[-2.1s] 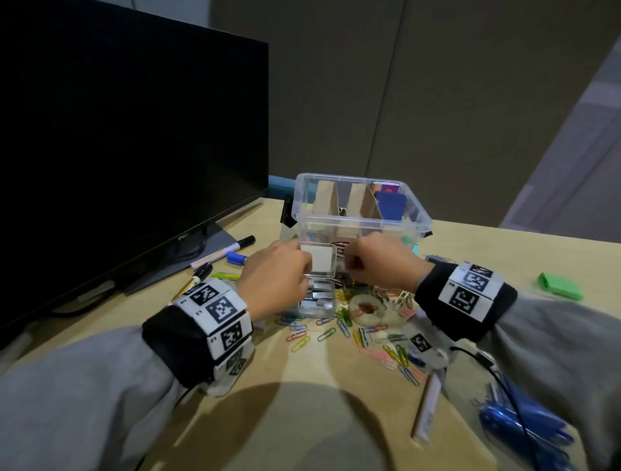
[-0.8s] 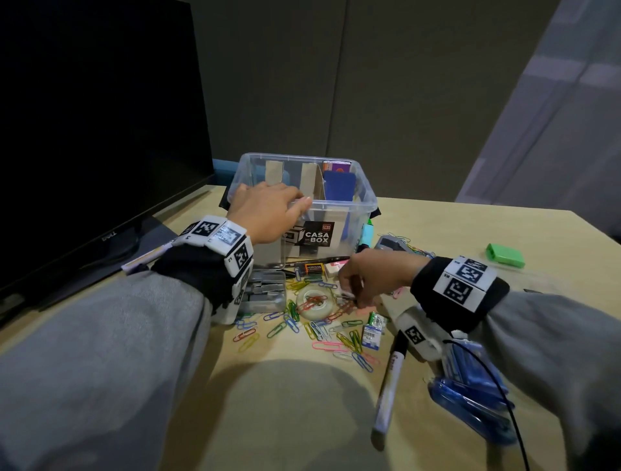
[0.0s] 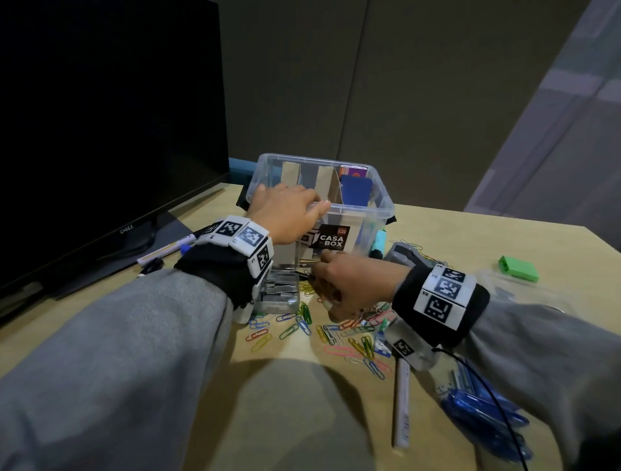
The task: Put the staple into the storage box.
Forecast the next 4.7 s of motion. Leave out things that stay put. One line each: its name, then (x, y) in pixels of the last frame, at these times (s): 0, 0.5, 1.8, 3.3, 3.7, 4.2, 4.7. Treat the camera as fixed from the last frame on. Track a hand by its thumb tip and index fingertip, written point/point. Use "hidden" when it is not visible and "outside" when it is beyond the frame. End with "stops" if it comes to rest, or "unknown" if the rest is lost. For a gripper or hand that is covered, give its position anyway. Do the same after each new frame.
clear tape roll: (328, 299) (335, 298) (392, 282) hidden hidden (404, 290) (404, 290)
silver staple strip: hidden hidden (351, 293) (351, 293) (363, 279) (378, 260) (373, 263)
left hand: (328, 201)/(316, 204) (328, 202)/(317, 204) (328, 202)/(315, 204) (361, 229)/(359, 206) (359, 281)/(354, 278) (348, 303)/(353, 294) (359, 268)/(356, 267)
right hand: (330, 316)/(316, 278) (342, 313)/(316, 271) (383, 262)/(374, 258) (381, 300)/(387, 295) (389, 281)/(398, 282) (394, 255)/(386, 261) (386, 265)/(382, 259)

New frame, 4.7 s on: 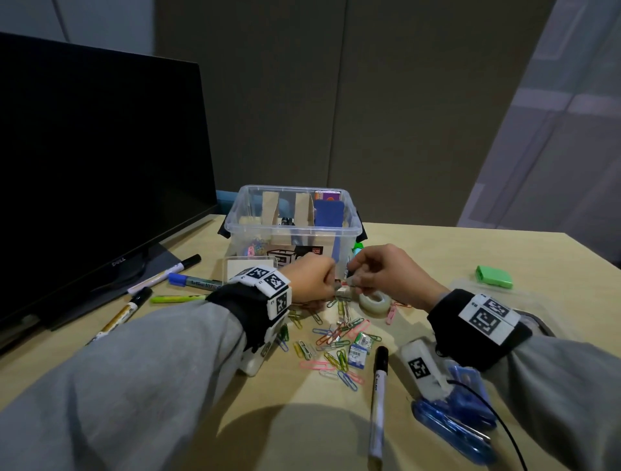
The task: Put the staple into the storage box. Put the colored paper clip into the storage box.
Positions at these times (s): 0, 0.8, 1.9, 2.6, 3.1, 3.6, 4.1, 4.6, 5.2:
silver staple strip: (345, 279) (281, 264) hidden hidden hidden hidden hidden hidden hidden
bunch of colored paper clips: hidden hidden (196, 326) (196, 326) (210, 320) (210, 322) (218, 267) (247, 208) hidden
left hand: (333, 285)/(330, 284) (269, 266)/(269, 262) (217, 306)/(217, 301) (212, 302)/(214, 298) (198, 329)/(199, 315) (201, 326)/(207, 316) (219, 263)/(221, 254) (249, 199)/(247, 192) (242, 199)/(234, 198)
right hand: (356, 280)/(352, 275) (290, 260)/(283, 259) (231, 301)/(233, 299) (240, 289)/(241, 287) (284, 197)/(295, 201) (291, 214)/(298, 210) (292, 217)/(297, 216) stops

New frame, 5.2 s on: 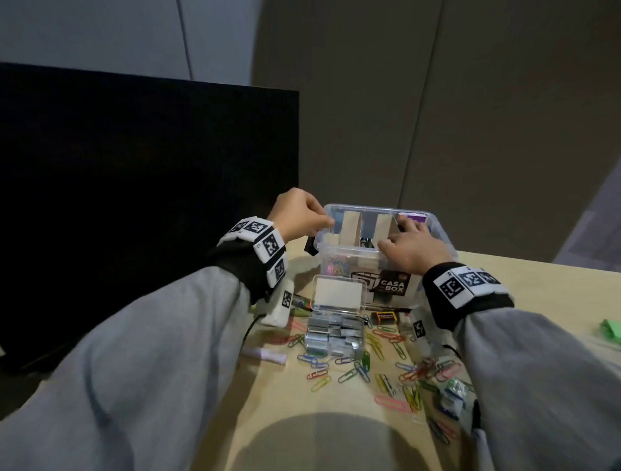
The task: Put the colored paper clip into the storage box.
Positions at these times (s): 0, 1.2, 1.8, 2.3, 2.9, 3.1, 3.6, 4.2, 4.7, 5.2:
clear hinged staple case: (337, 319) (337, 319) (337, 319) (337, 319) (337, 319) (336, 320) (370, 320) stops
bunch of colored paper clips: (294, 334) (282, 342) (307, 279) hidden hidden hidden hidden hidden hidden hidden
bunch of colored paper clips: (316, 370) (316, 370) (316, 370) (316, 370) (316, 370) (316, 370) (316, 370) (328, 357) (333, 320) (342, 220)
left hand: (334, 220)/(325, 219) (294, 339)/(294, 329) (311, 284)/(308, 281) (351, 229)/(346, 227) (313, 296)/(305, 299) (299, 348)/(297, 333) (326, 330)/(335, 324) (322, 368)/(325, 351) (332, 334)/(330, 323) (345, 228)/(338, 224)

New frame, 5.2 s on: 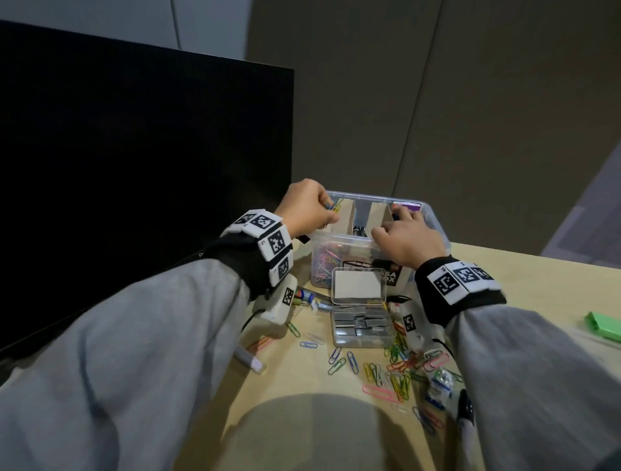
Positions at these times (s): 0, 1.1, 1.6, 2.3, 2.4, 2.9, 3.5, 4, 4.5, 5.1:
bunch of colored paper clips: (336, 361) (336, 361) (336, 361) (336, 361) (336, 361) (335, 360) (325, 345) (313, 353) (316, 352) (288, 352)
left hand: (338, 215)/(331, 211) (302, 348)/(310, 310) (291, 347)/(297, 321) (286, 329)/(287, 324) (298, 325)/(291, 324) (347, 372)/(316, 308) (306, 361)/(294, 332) (338, 356)/(312, 333) (341, 344)/(336, 333) (309, 362)/(299, 323)

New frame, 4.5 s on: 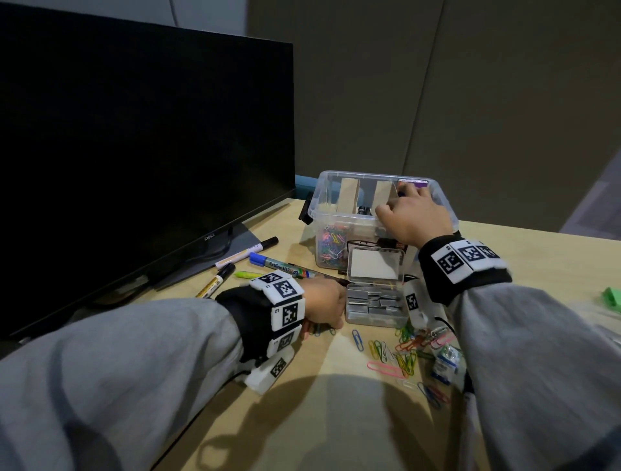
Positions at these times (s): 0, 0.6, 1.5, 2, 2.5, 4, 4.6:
bunch of colored paper clips: (320, 330) (293, 330) (318, 325) (328, 213) (325, 203) hidden hidden
yellow-green pen: (250, 276) (250, 276) (250, 276) (250, 276) (250, 276) (296, 234) (297, 198)
left hand: (345, 322)/(341, 312) (313, 339)/(304, 303) (317, 326)/(320, 318) (329, 220)/(329, 213) (338, 193)/(330, 182) (318, 235)/(321, 226) (325, 198)/(317, 190)
right hand: (383, 204)/(385, 207) (381, 204)/(384, 206) (382, 204)/(384, 208) (380, 203)/(383, 208) (381, 203)/(382, 213) (384, 199)/(380, 202) (324, 213)/(332, 225)

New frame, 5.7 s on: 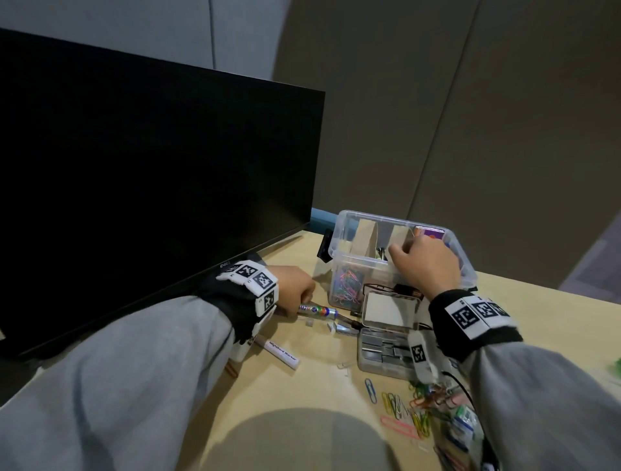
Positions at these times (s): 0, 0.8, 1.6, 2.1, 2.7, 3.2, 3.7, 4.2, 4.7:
blue-capped marker: (312, 310) (389, 228) (402, 231) hidden hidden hidden hidden hidden hidden
thin black pen: (345, 320) (345, 320) (334, 318) (336, 304) (418, 222) (386, 244) hidden hidden hidden
left hand: (294, 313)/(302, 304) (386, 247)/(383, 221) (311, 309)/(314, 301) (310, 275)/(311, 280) (360, 260)/(357, 240) (359, 253)/(351, 269) (366, 255)/(354, 268) (367, 255)/(358, 261) (366, 254)/(355, 263)
right hand: (401, 244)/(406, 266) (382, 220)/(379, 234) (398, 224)/(408, 223) (390, 233)/(388, 241) (416, 206)/(411, 206) (398, 235)/(405, 236) (410, 283)/(408, 284) (421, 430)/(427, 376) (415, 378)/(425, 369)

